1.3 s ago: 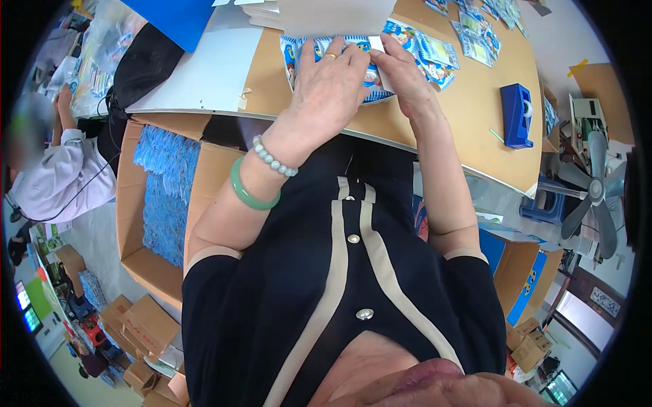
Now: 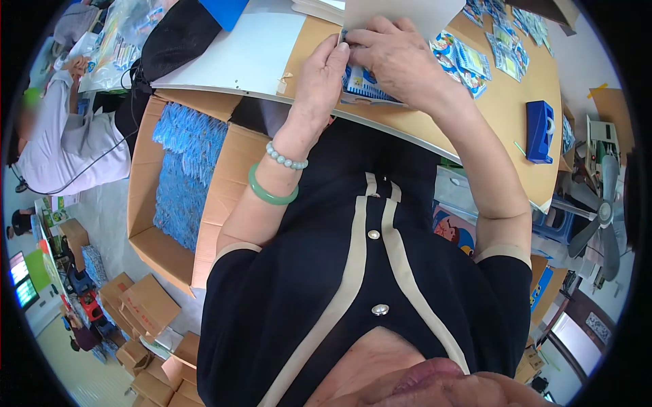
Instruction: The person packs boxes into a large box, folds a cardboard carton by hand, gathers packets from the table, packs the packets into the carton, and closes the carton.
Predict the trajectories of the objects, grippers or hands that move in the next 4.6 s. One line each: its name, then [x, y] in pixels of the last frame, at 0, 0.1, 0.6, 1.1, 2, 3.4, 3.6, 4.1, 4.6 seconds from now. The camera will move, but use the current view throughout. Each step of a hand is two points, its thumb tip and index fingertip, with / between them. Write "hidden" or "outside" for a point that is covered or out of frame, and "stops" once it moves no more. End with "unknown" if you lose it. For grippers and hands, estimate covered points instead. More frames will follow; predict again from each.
bunch of blue packets: [369, 77] [368, 76] [390, 66] [391, 67] hidden hidden hidden hidden hidden
left hand: [340, 42]/[353, 41] [341, 41]/[353, 41] [343, 36]/[343, 28] [371, 47]/[371, 24] [361, 52]/[376, 36] [354, 97]/[380, 62] [365, 85]/[380, 49] [361, 85]/[378, 57] [358, 96]/[378, 65]
right hand: [373, 61]/[358, 56] [370, 61]/[354, 54] [443, 57]/[446, 36] [415, 53]/[414, 28] [424, 82]/[416, 49] [389, 97]/[391, 62] [389, 100]/[390, 63] [404, 98]/[398, 68] [391, 107]/[401, 70]

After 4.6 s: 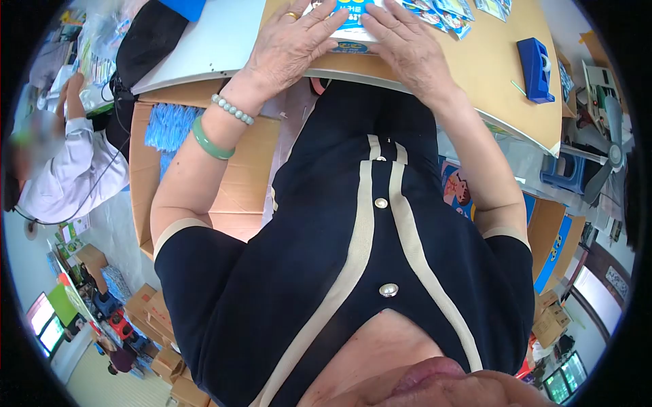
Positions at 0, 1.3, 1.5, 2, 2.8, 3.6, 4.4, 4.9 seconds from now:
small white and blue printed carton: [351, 20] [351, 6] [350, 7] [350, 8] [346, 4] [342, 9] [314, 30] [581, 227]
left hand: [332, 49]/[346, 14] [365, 27]/outside [364, 28]/outside [360, 29]/outside [362, 32]/[346, 3] [368, 36]/[363, 25] [306, 50]/[286, 26] [503, 158]/[525, 148]
right hand: [367, 51]/[369, 14] [546, 89]/[544, 89] [541, 89]/[542, 88] [545, 98]/[544, 98] [374, 24]/[374, 30] [368, 26]/[367, 32] [328, 70]/[328, 25] [570, 238]/[594, 210]

